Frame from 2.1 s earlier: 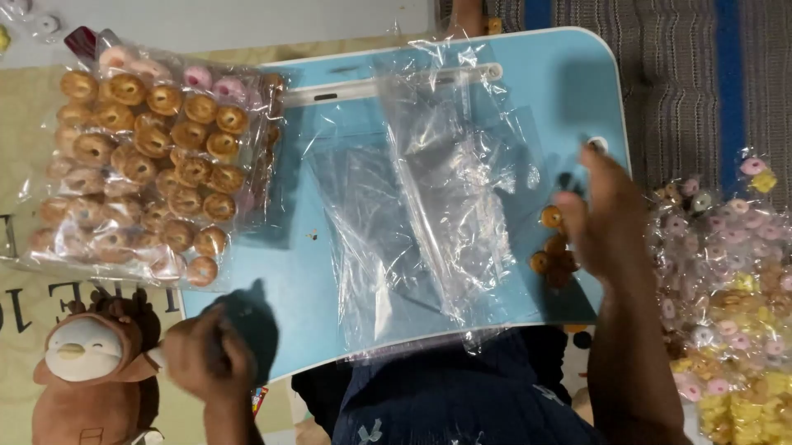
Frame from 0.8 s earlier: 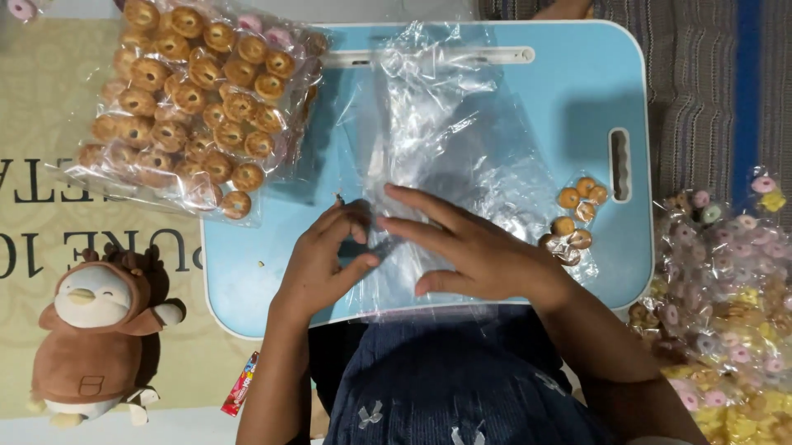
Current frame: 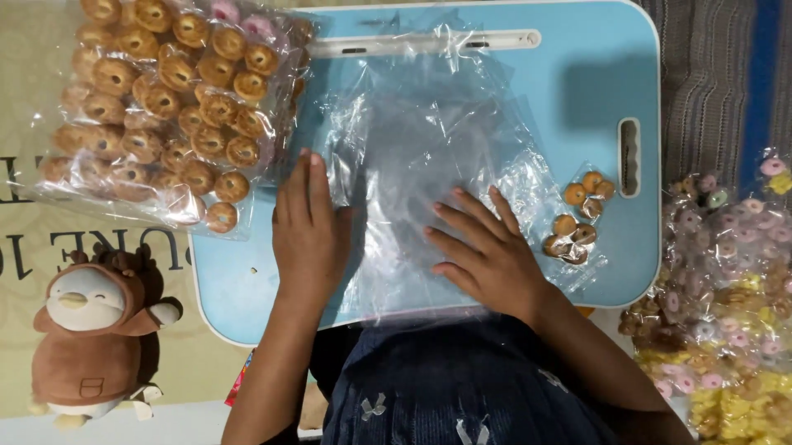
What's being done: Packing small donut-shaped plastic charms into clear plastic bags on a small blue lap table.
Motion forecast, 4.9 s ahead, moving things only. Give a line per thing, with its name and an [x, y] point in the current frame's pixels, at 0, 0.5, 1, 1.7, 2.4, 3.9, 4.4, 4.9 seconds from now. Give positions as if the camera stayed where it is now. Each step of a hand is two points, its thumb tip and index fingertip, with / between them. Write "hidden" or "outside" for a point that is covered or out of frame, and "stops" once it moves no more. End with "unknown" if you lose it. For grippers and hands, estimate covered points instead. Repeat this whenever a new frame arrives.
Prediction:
clear plastic bag: [415, 185] [430, 175] [430, 175] [430, 175] [430, 175] [419, 171] [429, 174] [429, 172]
small packet of brown donut charms: [569, 239] [594, 205] [574, 213] [590, 223] [495, 157] [558, 186] [500, 255] [460, 199]
left hand: [347, 202]/[317, 153] [444, 249]/[435, 175] [432, 244]/[417, 170] [405, 177]/[406, 118] [408, 122]/[410, 86] [409, 233]/[392, 189] [398, 220]/[399, 208] [411, 229]/[421, 234]
right hand: [430, 267]/[424, 232] [567, 231]/[584, 211] [542, 218]/[565, 173] [576, 242]/[604, 207] [485, 194]/[480, 157] [553, 181]/[556, 174] [495, 253]/[491, 242] [460, 193]/[466, 186]

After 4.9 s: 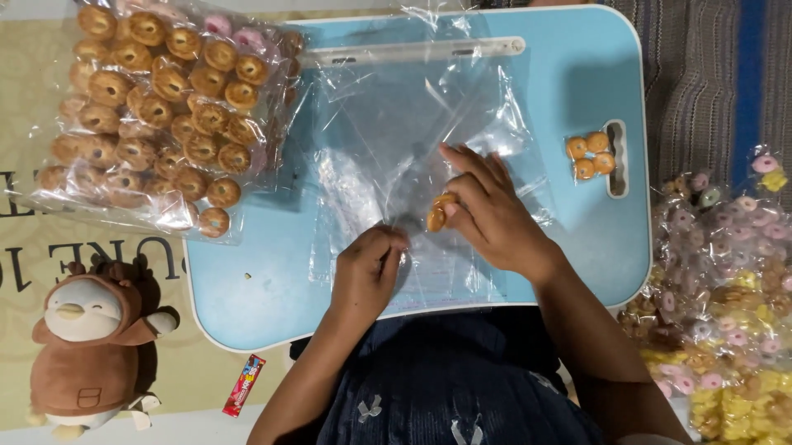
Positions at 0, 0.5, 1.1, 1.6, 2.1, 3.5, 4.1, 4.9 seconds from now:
clear plastic bag: [415, 185] [407, 184] [442, 180] [417, 179] [426, 179] [424, 187] [438, 185] [438, 187]
small packet of brown donut charms: [441, 211] [460, 265] [507, 205] [565, 131] [453, 218] [467, 202] [467, 207] [453, 214]
left hand: [398, 241]/[408, 245] [387, 236]/[373, 196] [516, 321]/[552, 325] [489, 276]/[504, 216] [404, 230]/[391, 185] [406, 249]/[402, 232] [395, 232]/[421, 210] [438, 227]/[441, 196]
right hand: [444, 205]/[451, 199] [455, 260]/[460, 252] [491, 209]/[434, 122] [578, 131]/[575, 132] [461, 219]/[461, 203] [466, 204]/[467, 186] [472, 212]/[472, 197] [465, 286]/[471, 225]

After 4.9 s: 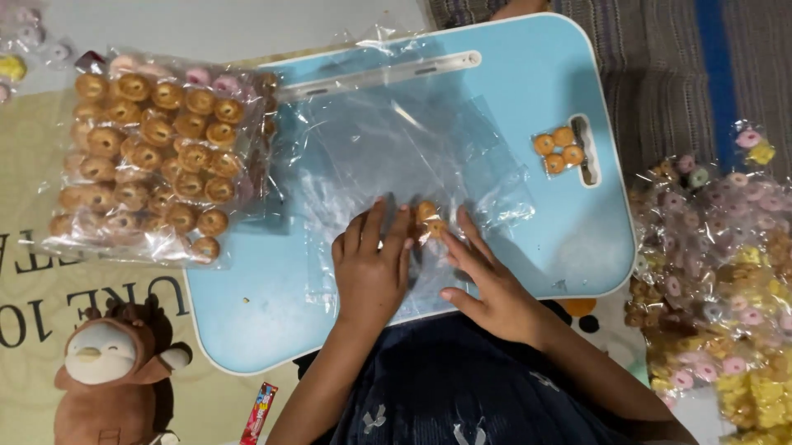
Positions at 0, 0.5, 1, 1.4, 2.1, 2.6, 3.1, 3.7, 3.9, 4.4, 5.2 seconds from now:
clear plastic bag: [408, 198] [412, 206] [408, 217] [406, 204] [399, 193] [401, 198] [417, 197] [413, 193] [415, 193] [413, 201] [395, 195]
small packet of brown donut charms: [428, 221] [431, 175] [424, 192] [398, 172] [396, 120] [410, 121] stops
small packet of brown donut charms: [558, 150] [558, 150] [558, 150] [558, 150] [558, 150] [558, 150] [545, 159] [562, 204] [523, 303] [428, 214] [390, 162]
left hand: [410, 235]/[409, 205] [433, 271]/[437, 240] [405, 213]/[372, 156] [405, 224]/[369, 151] [398, 222]/[379, 154] [397, 210]/[381, 156] [400, 198]/[394, 151] [449, 261]/[439, 260] [441, 262]/[441, 263] [468, 288]/[461, 278] [395, 198]/[365, 131]
right hand: [443, 288]/[440, 229] [428, 245]/[414, 211] [422, 255]/[417, 215] [399, 235]/[400, 181] [379, 196]/[383, 142] [415, 266]/[407, 218] [531, 194]/[542, 161] [569, 215]/[568, 207] [551, 306]/[540, 302] [440, 259]/[438, 224] [396, 216]/[396, 179]

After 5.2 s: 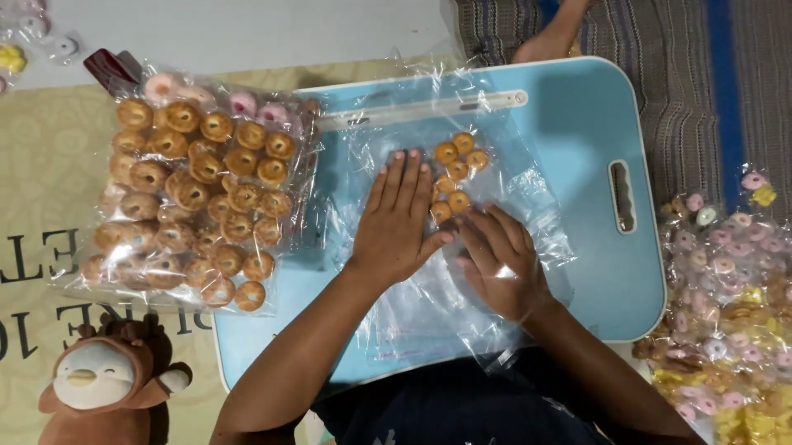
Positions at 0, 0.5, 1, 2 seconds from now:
small packet of brown donut charms: [448, 200] [447, 193] [447, 172] [455, 168]
left hand: [456, 241]/[425, 166] [459, 248]/[434, 169] [459, 248]/[426, 166] [462, 244]/[454, 176]
right hand: [457, 260]/[457, 221] [443, 237]/[446, 201] [436, 261]/[439, 208] [450, 281]/[457, 227]

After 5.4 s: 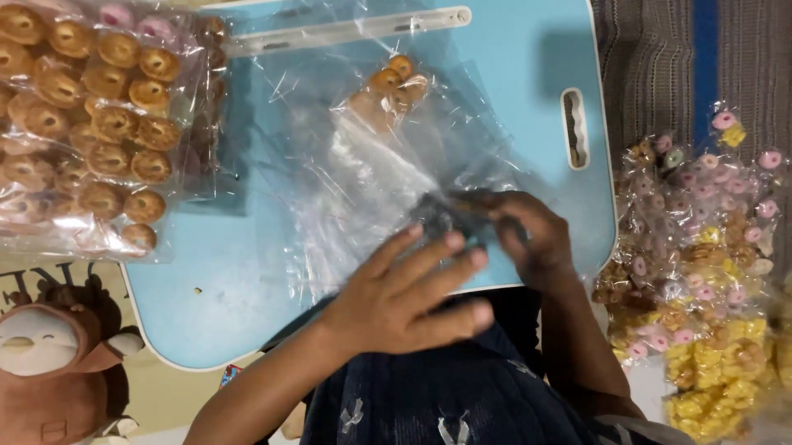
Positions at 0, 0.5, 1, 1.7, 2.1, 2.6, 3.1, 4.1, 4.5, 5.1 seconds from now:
clear plastic bag: [396, 173] [393, 193] [380, 176] [384, 181] [389, 180] [383, 182] [375, 171] [379, 173] stops
small packet of brown donut charms: hidden [417, 248] [499, 215] [452, 242] [410, 212] [373, 184] [354, 174] [350, 155] [357, 140] [354, 132]
left hand: [482, 342]/[483, 325] [399, 251]/[375, 197] [425, 271]/[412, 240] [426, 254]/[425, 257] [418, 241]/[405, 193] [366, 172]/[336, 104] [365, 172]/[336, 103] [359, 166]/[336, 101] [364, 169]/[335, 101] [367, 177]/[330, 98]
right hand: [495, 232]/[492, 208] [431, 257]/[418, 254] [528, 221]/[513, 213] [476, 259]/[462, 254] [417, 241]/[409, 225] [392, 227]/[372, 188] [378, 213]/[364, 174] [370, 187]/[352, 161] [373, 194]/[365, 157] [372, 198]/[364, 166]

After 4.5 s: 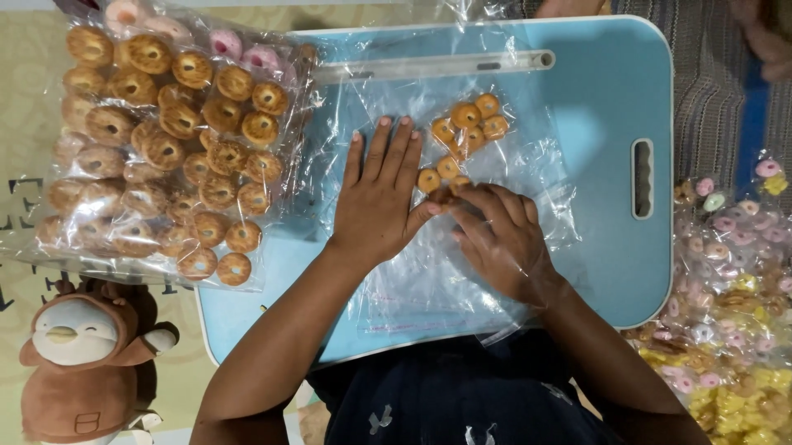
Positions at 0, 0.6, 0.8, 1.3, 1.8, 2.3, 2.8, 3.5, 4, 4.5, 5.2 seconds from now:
clear plastic bag: [460, 210] [460, 212] [460, 210] [454, 210] [456, 211] [451, 211] [450, 211] [457, 211] [471, 232] stops
small packet of brown donut charms: [442, 179] [435, 167] [427, 155] [410, 150] stops
left hand: [445, 206]/[416, 133] [445, 213]/[411, 131] [447, 217]/[425, 134] [446, 214]/[434, 141] [445, 213]/[441, 146] [445, 213]/[440, 146] [445, 211]/[438, 146] [450, 212]/[446, 143] [433, 213]/[424, 154] [403, 222]/[400, 169] [378, 238]/[347, 183]
right hand: [451, 230]/[444, 194] [444, 231]/[440, 200] [434, 223]/[430, 191] [445, 216]/[451, 169] [454, 220]/[444, 177] [454, 223]/[453, 182] [447, 216]/[463, 154] [486, 273]/[481, 224] outside outside [659, 171]/[675, 150]

